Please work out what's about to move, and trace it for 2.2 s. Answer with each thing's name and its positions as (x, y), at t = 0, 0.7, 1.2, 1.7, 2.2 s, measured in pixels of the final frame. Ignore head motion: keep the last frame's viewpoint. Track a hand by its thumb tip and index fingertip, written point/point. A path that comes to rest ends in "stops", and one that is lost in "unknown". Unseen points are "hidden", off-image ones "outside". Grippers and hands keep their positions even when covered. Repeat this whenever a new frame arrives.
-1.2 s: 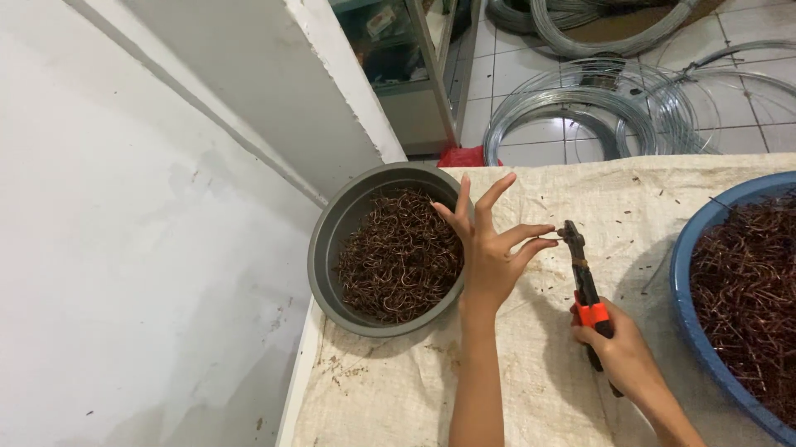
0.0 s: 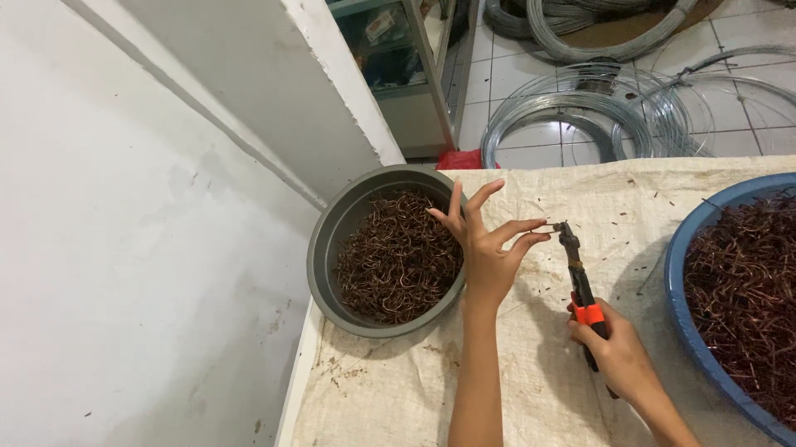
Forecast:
left hand: (545, 229)/(543, 223) (541, 230)/(539, 230) (548, 236)/(534, 234) stops

